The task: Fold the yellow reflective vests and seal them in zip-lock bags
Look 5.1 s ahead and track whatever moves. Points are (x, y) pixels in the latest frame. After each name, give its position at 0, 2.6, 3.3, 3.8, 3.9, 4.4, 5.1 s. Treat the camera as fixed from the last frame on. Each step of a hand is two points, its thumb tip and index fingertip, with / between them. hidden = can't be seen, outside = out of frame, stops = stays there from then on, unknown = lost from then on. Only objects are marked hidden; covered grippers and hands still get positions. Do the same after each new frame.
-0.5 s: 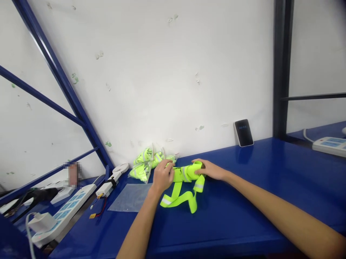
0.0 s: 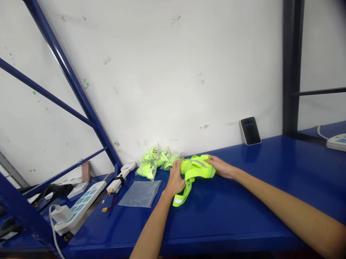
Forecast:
yellow reflective strap vest: (195, 170) (205, 200) (207, 203) (211, 207) (216, 212) (207, 205) (210, 196)
left hand: (191, 177)/(185, 159) (173, 163)/(176, 157) (171, 162)/(184, 161) (157, 159)/(171, 142) (174, 161)/(166, 135) (185, 162)/(180, 153) (173, 156)/(178, 155)
right hand: (203, 160)/(199, 158) (196, 168)/(190, 153) (195, 163)/(196, 166) (200, 148)/(195, 144) (197, 149)/(190, 143) (193, 155)/(191, 155) (199, 152)/(200, 154)

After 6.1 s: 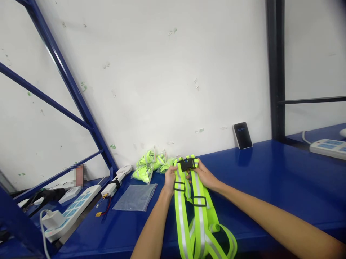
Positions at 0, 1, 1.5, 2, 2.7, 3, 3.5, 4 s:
left hand: (179, 167)/(184, 164) (186, 174)/(187, 167) (189, 169)/(188, 166) stops
right hand: (190, 168)/(189, 161) (197, 157)/(201, 163) (193, 165)/(192, 161) (191, 168)/(189, 163) (193, 168)/(190, 163) (190, 169)/(187, 162) (191, 170)/(189, 161) (193, 167)/(190, 156)

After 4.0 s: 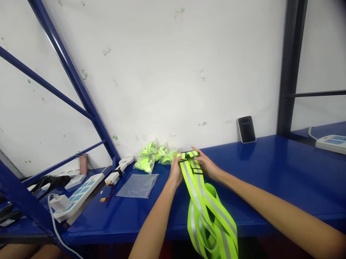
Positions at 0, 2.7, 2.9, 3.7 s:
yellow reflective strap vest: (201, 194) (199, 188) (198, 186) (200, 182)
right hand: (195, 158)/(192, 148) (194, 159)/(192, 151) (194, 160)/(192, 149) (197, 161)/(194, 158)

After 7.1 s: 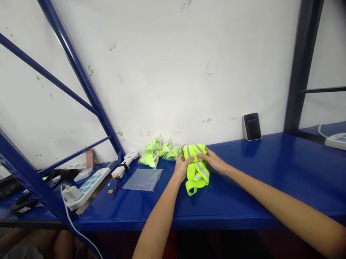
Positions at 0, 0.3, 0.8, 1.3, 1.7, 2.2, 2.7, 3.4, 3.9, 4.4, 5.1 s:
yellow reflective strap vest: (196, 164) (193, 163) (192, 160) (194, 159) (202, 150) (202, 154) (200, 162) (198, 166) (192, 165) (193, 157) (192, 159)
clear zip-lock bag: (143, 179) (143, 179) (143, 179) (143, 179) (143, 179) (143, 179) (143, 179) (143, 179) (143, 177) (163, 165) (169, 167)
left hand: (195, 158)/(192, 151) (194, 157)/(188, 149) (190, 157)/(185, 152) (185, 158)/(184, 145) (203, 162)/(197, 153) (203, 164)/(206, 163) (200, 162)/(195, 162) (172, 162)/(173, 162) (161, 173)/(163, 169) (180, 156)/(182, 152) (195, 175)/(188, 152)
right hand: (198, 154)/(196, 148) (197, 155)/(195, 151) (199, 156)/(195, 153) (197, 156)/(199, 152) (206, 152)/(213, 144) (208, 158)/(204, 148) (203, 168)/(198, 156) (198, 166)/(197, 158) (190, 162)/(192, 159) (192, 154)/(195, 152) (191, 158)/(193, 152)

